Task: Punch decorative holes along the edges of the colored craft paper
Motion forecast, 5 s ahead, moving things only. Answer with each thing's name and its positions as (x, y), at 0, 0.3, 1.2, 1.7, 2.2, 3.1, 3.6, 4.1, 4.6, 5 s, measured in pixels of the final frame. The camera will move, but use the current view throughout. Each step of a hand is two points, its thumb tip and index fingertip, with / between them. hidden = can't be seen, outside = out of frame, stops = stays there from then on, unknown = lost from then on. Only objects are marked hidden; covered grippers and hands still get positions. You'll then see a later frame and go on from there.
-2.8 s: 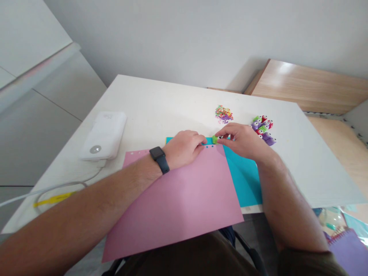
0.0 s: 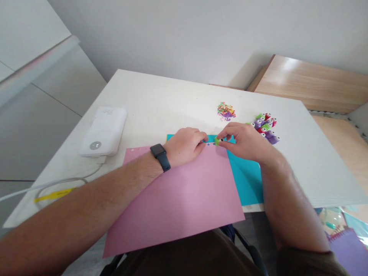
left hand: (204, 144)/(206, 143) (204, 143)/(206, 143) (204, 144)/(206, 143) (204, 144)/(207, 142) (204, 143)/(207, 142) (204, 143)/(207, 142) (204, 143)/(215, 138) (208, 145)/(216, 135) (210, 149)/(215, 137) (209, 148)/(214, 137)

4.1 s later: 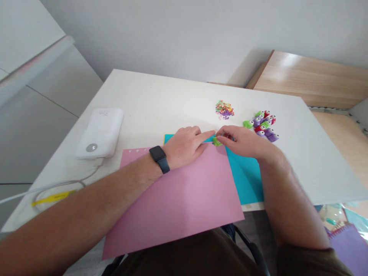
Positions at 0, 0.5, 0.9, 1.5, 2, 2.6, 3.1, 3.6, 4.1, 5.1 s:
left hand: (206, 145)/(214, 134) (208, 148)/(213, 136) (208, 148)/(212, 136) (207, 147)/(213, 137) (207, 146)/(216, 135) (206, 146)/(219, 136) (211, 149)/(224, 137) stops

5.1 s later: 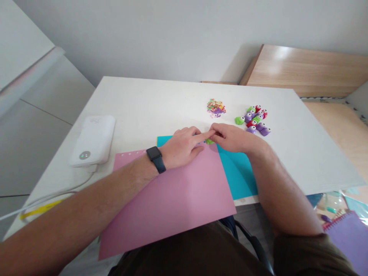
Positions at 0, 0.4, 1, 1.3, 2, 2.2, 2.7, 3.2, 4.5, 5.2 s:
green one-eyed craft punch: (211, 140) (211, 141) (211, 141) (211, 141) (211, 141) (211, 141) (212, 141) (211, 140) (213, 135) (215, 134)
left hand: (202, 146)/(214, 133) (206, 149)/(214, 133) (206, 147)/(216, 133) (205, 146)/(216, 134) (203, 147)/(215, 135) (203, 147)/(215, 135) (203, 148)/(215, 135) (205, 147)/(216, 133) (200, 143)/(206, 135) (202, 143)/(203, 141)

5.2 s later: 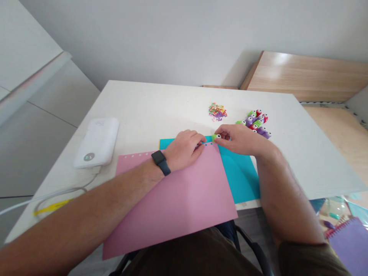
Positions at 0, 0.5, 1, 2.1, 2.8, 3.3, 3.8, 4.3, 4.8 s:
left hand: (203, 146)/(205, 144) (204, 145)/(204, 147) (205, 144)/(203, 146) (199, 147)/(198, 150) (199, 147)/(197, 151) (199, 146)/(197, 150) (198, 144)/(198, 144) (196, 142)/(199, 140) (196, 142)/(201, 142)
right hand: (216, 140)/(217, 138) (216, 135)/(218, 137) (218, 134)/(222, 136) (214, 143)/(214, 140) (214, 140)/(213, 141) (229, 118)/(225, 114) (221, 141)/(219, 135) (217, 139)/(218, 136) (217, 140)/(218, 136)

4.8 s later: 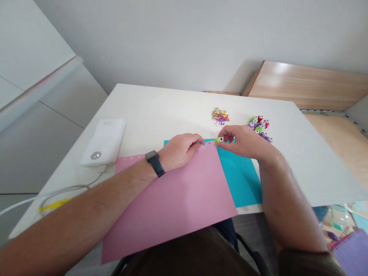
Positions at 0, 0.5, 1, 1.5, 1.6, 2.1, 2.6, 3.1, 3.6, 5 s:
right hand: (220, 143)/(221, 139) (219, 143)/(221, 140) (219, 143)/(221, 140) (219, 143)/(221, 140) (220, 143)/(221, 140) (219, 143)/(221, 140) (215, 146)/(216, 142) stops

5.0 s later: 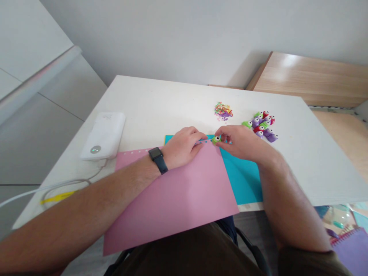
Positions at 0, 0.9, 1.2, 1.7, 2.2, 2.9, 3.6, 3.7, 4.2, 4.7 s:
left hand: (202, 144)/(207, 140) (202, 144)/(209, 139) (201, 144)/(216, 135) (204, 145)/(219, 139) (204, 148)/(217, 141) (205, 146)/(215, 134) (206, 146)/(214, 135) (206, 146)/(214, 135) (206, 146)/(215, 135) (210, 148)/(219, 142)
right hand: (218, 142)/(216, 139) (226, 139)/(219, 136) (224, 141)/(217, 143) (222, 142)/(220, 148) (220, 143)/(220, 149) (220, 141)/(217, 137) (221, 146)/(220, 143) stops

